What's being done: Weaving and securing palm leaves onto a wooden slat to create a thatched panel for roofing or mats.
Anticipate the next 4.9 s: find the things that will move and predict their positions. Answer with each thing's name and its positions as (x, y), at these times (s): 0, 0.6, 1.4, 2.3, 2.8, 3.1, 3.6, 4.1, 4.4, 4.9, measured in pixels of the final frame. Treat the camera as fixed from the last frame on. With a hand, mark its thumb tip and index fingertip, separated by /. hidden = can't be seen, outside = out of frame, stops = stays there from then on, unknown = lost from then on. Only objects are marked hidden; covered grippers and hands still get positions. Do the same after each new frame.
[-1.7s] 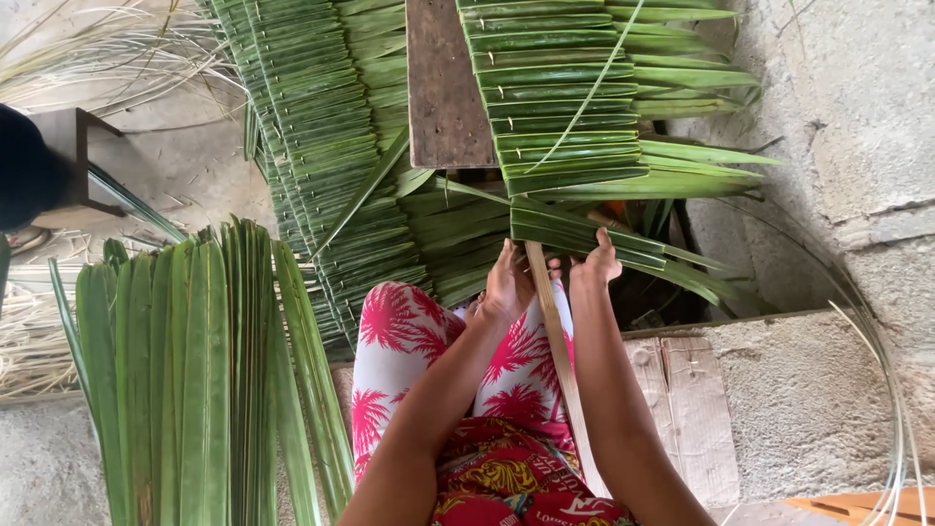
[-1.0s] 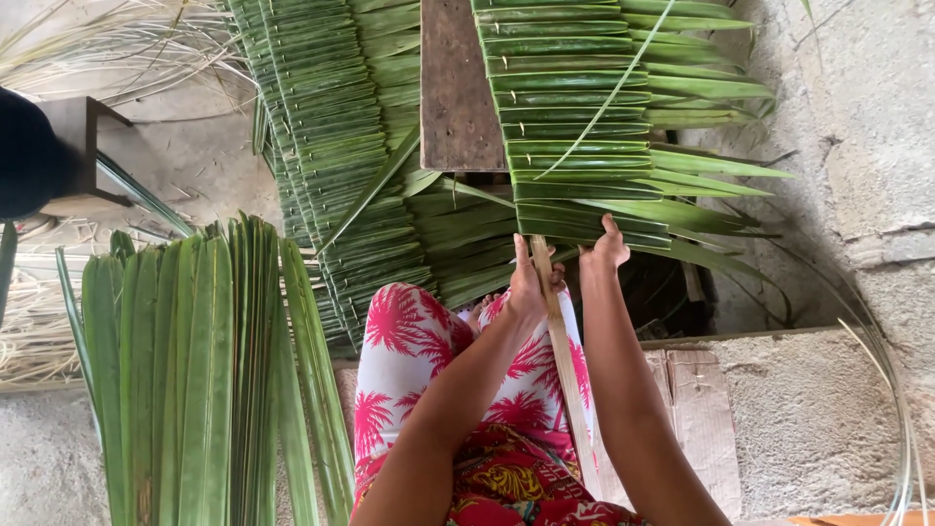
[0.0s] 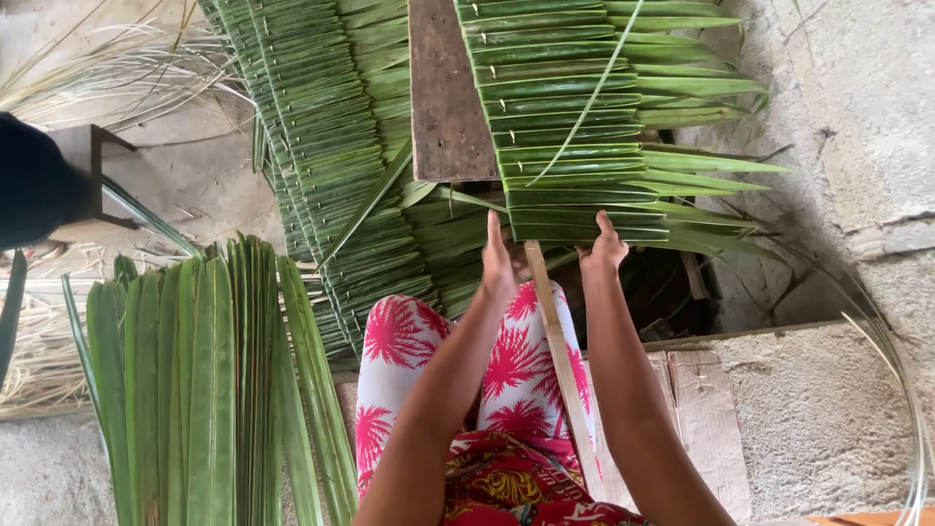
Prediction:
palm thatch panel on wooden slat: (570, 110) (574, 102) (575, 100) (581, 95) (566, 94) (567, 98) (565, 96) (565, 91) (571, 80) (574, 81)
thin pale stitching strip: (596, 92) (596, 92) (596, 92) (566, 85) (537, 173) (538, 191) (532, 211) (535, 223) (552, 167) (550, 174)
left hand: (490, 215)/(512, 235) (534, 215)/(523, 228) (529, 210)/(521, 222) outside (529, 188)/(529, 190) (531, 192)/(529, 195) (528, 197)/(528, 200) (535, 197)/(530, 200) (505, 199)/(509, 201) (520, 242)/(521, 245)
right hand: (601, 209)/(612, 234) (607, 211)/(612, 233) (555, 202)/(557, 224) (554, 207)/(561, 235) (549, 204)/(555, 224) (548, 205)/(556, 227) (547, 208)/(553, 229) (543, 208)/(548, 222) (553, 190)/(551, 196) (554, 181)/(558, 201)

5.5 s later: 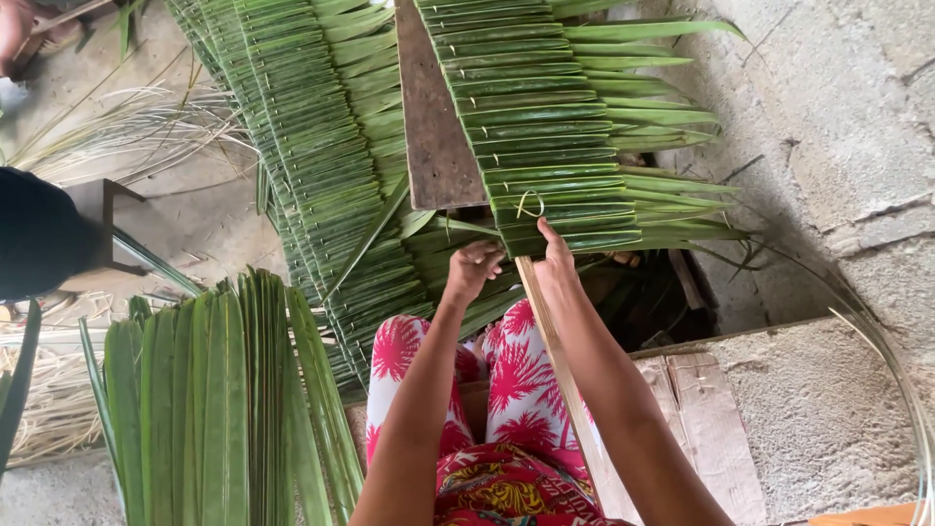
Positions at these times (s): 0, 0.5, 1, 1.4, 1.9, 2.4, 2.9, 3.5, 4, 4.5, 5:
palm thatch panel on wooden slat: (541, 114) (539, 124) (535, 123) (534, 127) (534, 128) (533, 131) (530, 129) (515, 105) (508, 104) (522, 122) (521, 124)
thin pale stitching strip: (530, 203) (525, 203) (523, 208) (522, 210) (522, 213) (521, 214) (517, 214) (513, 213) (500, 223) (520, 323) (520, 329)
folded palm leaves: (576, 237) (573, 237) (570, 237) (570, 238) (570, 238) (566, 242) stops
left hand: (502, 253)/(503, 248) (502, 254)/(511, 246) (500, 254)/(509, 256) (503, 259)/(513, 259) (500, 256)/(505, 261) (510, 255)/(513, 253) (489, 246)/(492, 246) (497, 200)/(502, 203) (520, 248)/(523, 256) (576, 385)/(585, 389) (583, 405)/(590, 414)
right hand: (528, 207)/(534, 220) (528, 203)/(533, 222) (528, 210)/(532, 223) (522, 206)/(535, 233) (521, 206)/(534, 232) (523, 211)/(533, 236) (521, 213)/(530, 237) (512, 223)/(516, 244) (518, 221)/(522, 240) (521, 224)/(529, 235) (518, 225)/(532, 247)

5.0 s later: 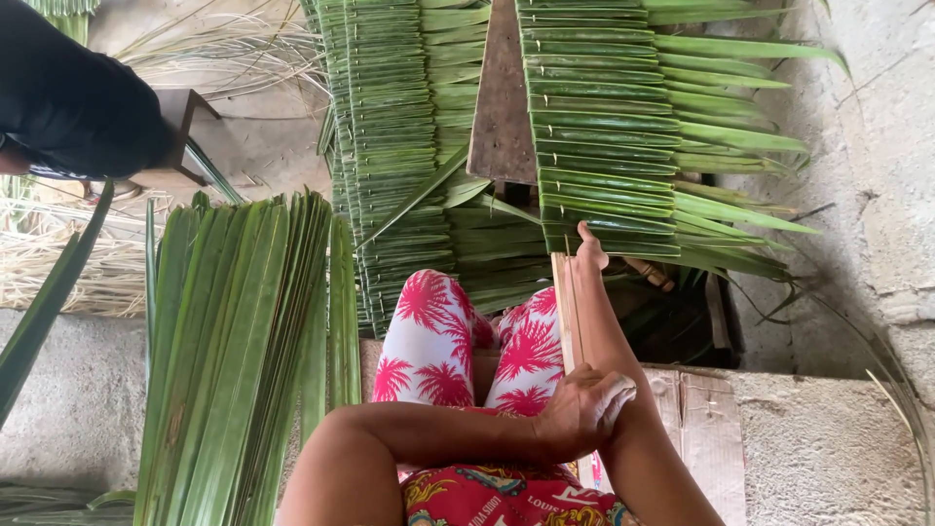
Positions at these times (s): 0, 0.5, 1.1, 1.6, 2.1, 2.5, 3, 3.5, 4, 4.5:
palm thatch panel on wooden slat: (609, 120) (611, 92) (619, 91) (617, 86) (609, 88) (598, 87) (600, 87) (596, 93) (597, 112) (597, 113)
thin pale stitching strip: (573, 307) hidden hidden hidden (562, 251) stops
folded palm leaves: (617, 244) (629, 246) (644, 259) (647, 254) (648, 266) (643, 266) (639, 262) (635, 257) (629, 262) (628, 262)
left hand: (619, 392)/(624, 402) (683, 388)/(694, 377) (546, 328)/(553, 320) (533, 326)/(533, 328) (536, 317)/(533, 321) (531, 319)/(529, 319) (409, 316)/(413, 307) (241, 359)/(236, 356) (381, 361)/(369, 363) (306, 352)/(296, 351)
right hand: (580, 218)/(587, 244) (596, 217)/(597, 239) (602, 222)/(603, 240) (609, 217)/(604, 233) (584, 267)/(583, 279) (580, 269)/(582, 282) stops

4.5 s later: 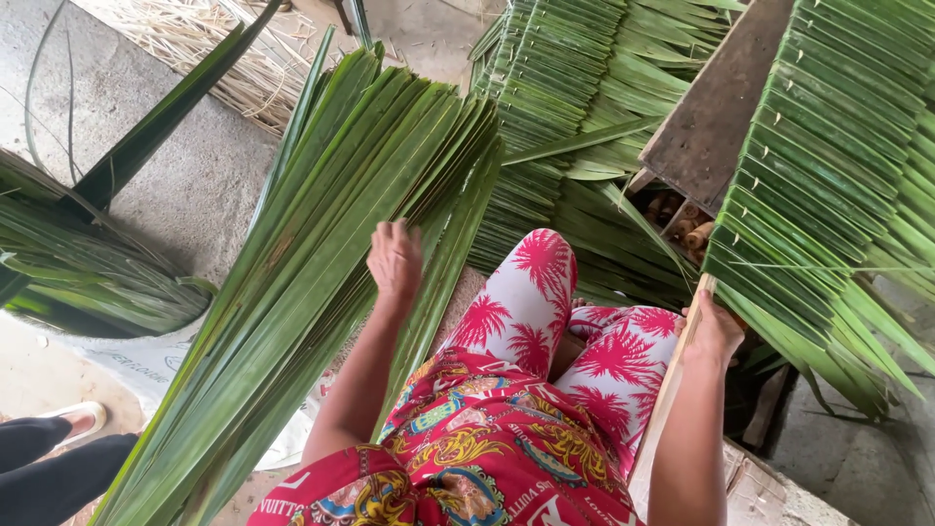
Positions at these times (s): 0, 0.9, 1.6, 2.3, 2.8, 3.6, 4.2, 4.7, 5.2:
palm thatch panel on wooden slat: (836, 152) (838, 149) (860, 134) stops
long green palm leaf: hidden (320, 311) (410, 324) (507, 276) (501, 274) (471, 259) (486, 238) (482, 241) (477, 246)
long green palm leaf: hidden hidden hidden (457, 236) (450, 230) (437, 121) (459, 229) stops
left hand: (415, 231)/(406, 226) (365, 215)/(359, 206) (487, 274)/(482, 277) (466, 272)/(447, 253) (439, 231)/(446, 221) (452, 92)/(459, 77) (456, 228)/(450, 220) (460, 227)/(452, 216) (464, 236)/(457, 225)
right hand: (704, 289)/(700, 301) (707, 291)/(703, 304) (546, 256)/(548, 241) (516, 271)/(516, 242) (517, 259)/(511, 238) (482, 226)/(502, 234) (489, 225)/(493, 231) (487, 230)/(489, 233) (481, 235)/(486, 237)

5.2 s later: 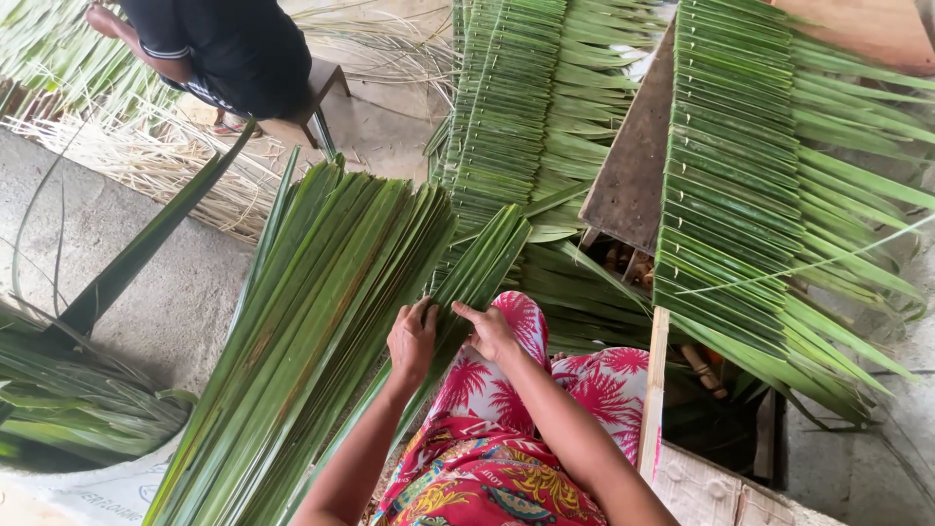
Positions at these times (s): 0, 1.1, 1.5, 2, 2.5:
long green palm leaf: (450, 316) (454, 313) (502, 257) (643, 278) (797, 302)
long green palm leaf: (431, 308) (434, 304) (482, 241) (637, 252) (809, 265)
left hand: (436, 308)/(428, 298) (436, 310)/(429, 299) (456, 283)/(424, 250) (541, 320)/(509, 273) (584, 358)/(588, 312)
right hand: (452, 305)/(458, 306) (454, 306)/(458, 306) (501, 227)/(541, 229) unknown

